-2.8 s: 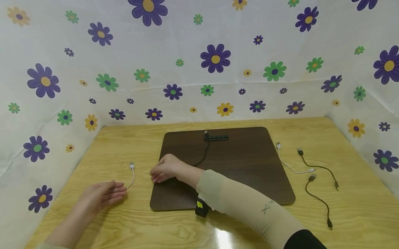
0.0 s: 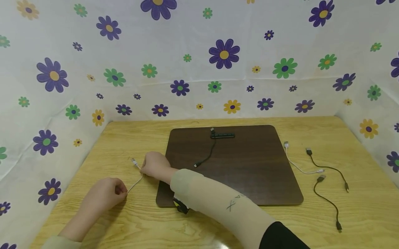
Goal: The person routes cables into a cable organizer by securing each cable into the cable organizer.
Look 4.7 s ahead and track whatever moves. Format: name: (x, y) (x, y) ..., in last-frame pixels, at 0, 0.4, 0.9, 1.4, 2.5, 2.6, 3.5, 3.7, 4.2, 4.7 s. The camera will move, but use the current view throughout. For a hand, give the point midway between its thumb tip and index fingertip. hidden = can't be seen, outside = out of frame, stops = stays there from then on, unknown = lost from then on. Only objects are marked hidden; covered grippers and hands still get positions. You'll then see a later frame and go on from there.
short white USB cable: (133, 185) (134, 185) (136, 183) (141, 183) (153, 180) (154, 180) (163, 176) (165, 176) (172, 175) (178, 174)
left hand: (125, 189) (125, 190) (129, 189) (135, 189) (149, 187) (151, 186) (158, 184) (160, 183) (167, 181) (172, 180)
right hand: (140, 169) (140, 169) (141, 164) (145, 163) (157, 159) (158, 158) (166, 155) (168, 156) (175, 155) (181, 154)

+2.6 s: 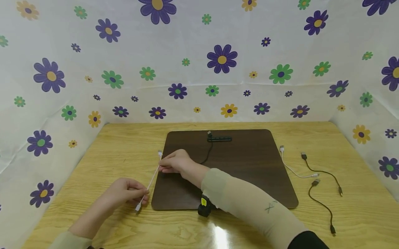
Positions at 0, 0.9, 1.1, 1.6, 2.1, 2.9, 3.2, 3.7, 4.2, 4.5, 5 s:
short white USB cable: (151, 182) (160, 179) (162, 179) (168, 178) (174, 176) (183, 174) (186, 173) (189, 171) (192, 168) (195, 166) (200, 163)
left hand: (147, 189) (155, 187) (157, 186) (163, 184) (169, 183) (177, 180) (179, 179) (183, 177) (186, 175) (188, 172) (192, 170)
right hand: (155, 161) (163, 158) (165, 158) (172, 157) (178, 156) (186, 154) (189, 153) (192, 151) (195, 149) (197, 147) (201, 145)

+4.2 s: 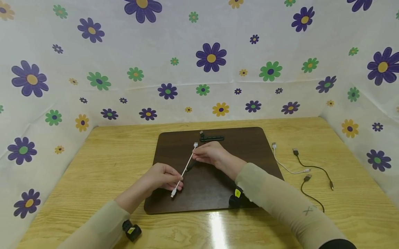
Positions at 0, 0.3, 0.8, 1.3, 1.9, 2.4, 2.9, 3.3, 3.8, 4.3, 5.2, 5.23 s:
short white USB cable: (185, 169) (187, 167) (192, 163) (197, 159) (200, 155) (202, 152) (203, 151) (204, 151) stops
left hand: (179, 176) (180, 174) (185, 171) (189, 167) (192, 159) (195, 158) (195, 158) (196, 158) (196, 159) (196, 159) (195, 162) (195, 162)
right hand: (187, 150) (189, 148) (193, 145) (196, 142) (199, 138) (200, 136) (201, 136) (204, 133) (201, 135) stops

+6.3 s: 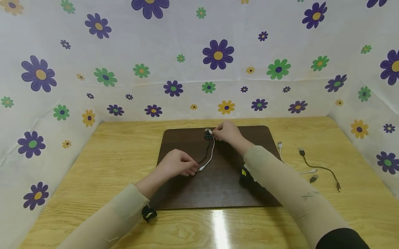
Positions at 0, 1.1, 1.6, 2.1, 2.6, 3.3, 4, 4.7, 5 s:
left hand: (191, 163) (194, 163) (198, 163) (204, 165) (212, 168) (226, 171) (235, 175) (247, 181) (250, 182)
right hand: (206, 133) (207, 141) (211, 148) (216, 155) (223, 157) (238, 165) (255, 173) (268, 181) (274, 184)

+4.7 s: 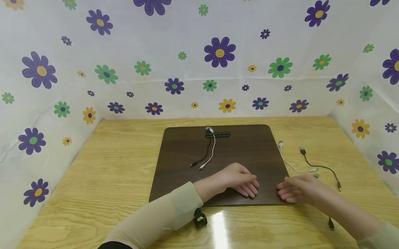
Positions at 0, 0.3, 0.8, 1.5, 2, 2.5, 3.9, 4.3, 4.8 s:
short black USB cable: (330, 221) (330, 221) (330, 221) (330, 221) (330, 221) (330, 221) (321, 199) (318, 200) (316, 198)
left hand: (248, 179) (251, 181) (257, 182) (270, 183) (281, 184) (286, 182) (296, 183) (296, 183) unknown
right hand: (269, 180) (275, 183) (285, 187) (305, 189) (318, 193) (326, 195) (311, 202) stops

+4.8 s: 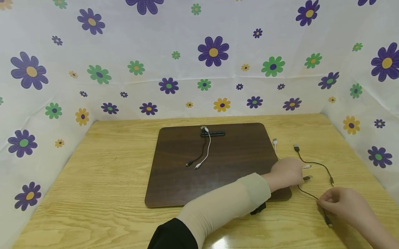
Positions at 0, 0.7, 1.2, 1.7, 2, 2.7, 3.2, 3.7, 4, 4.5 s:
short black USB cable: (310, 194) (310, 192) (309, 192) (310, 191) (308, 190) (303, 188) (297, 185) (293, 182) (291, 181) (284, 178)
right hand: (305, 198) (303, 193) (302, 192) (303, 192) (301, 192) (297, 189) (292, 187) (285, 184) (282, 182) (277, 180)

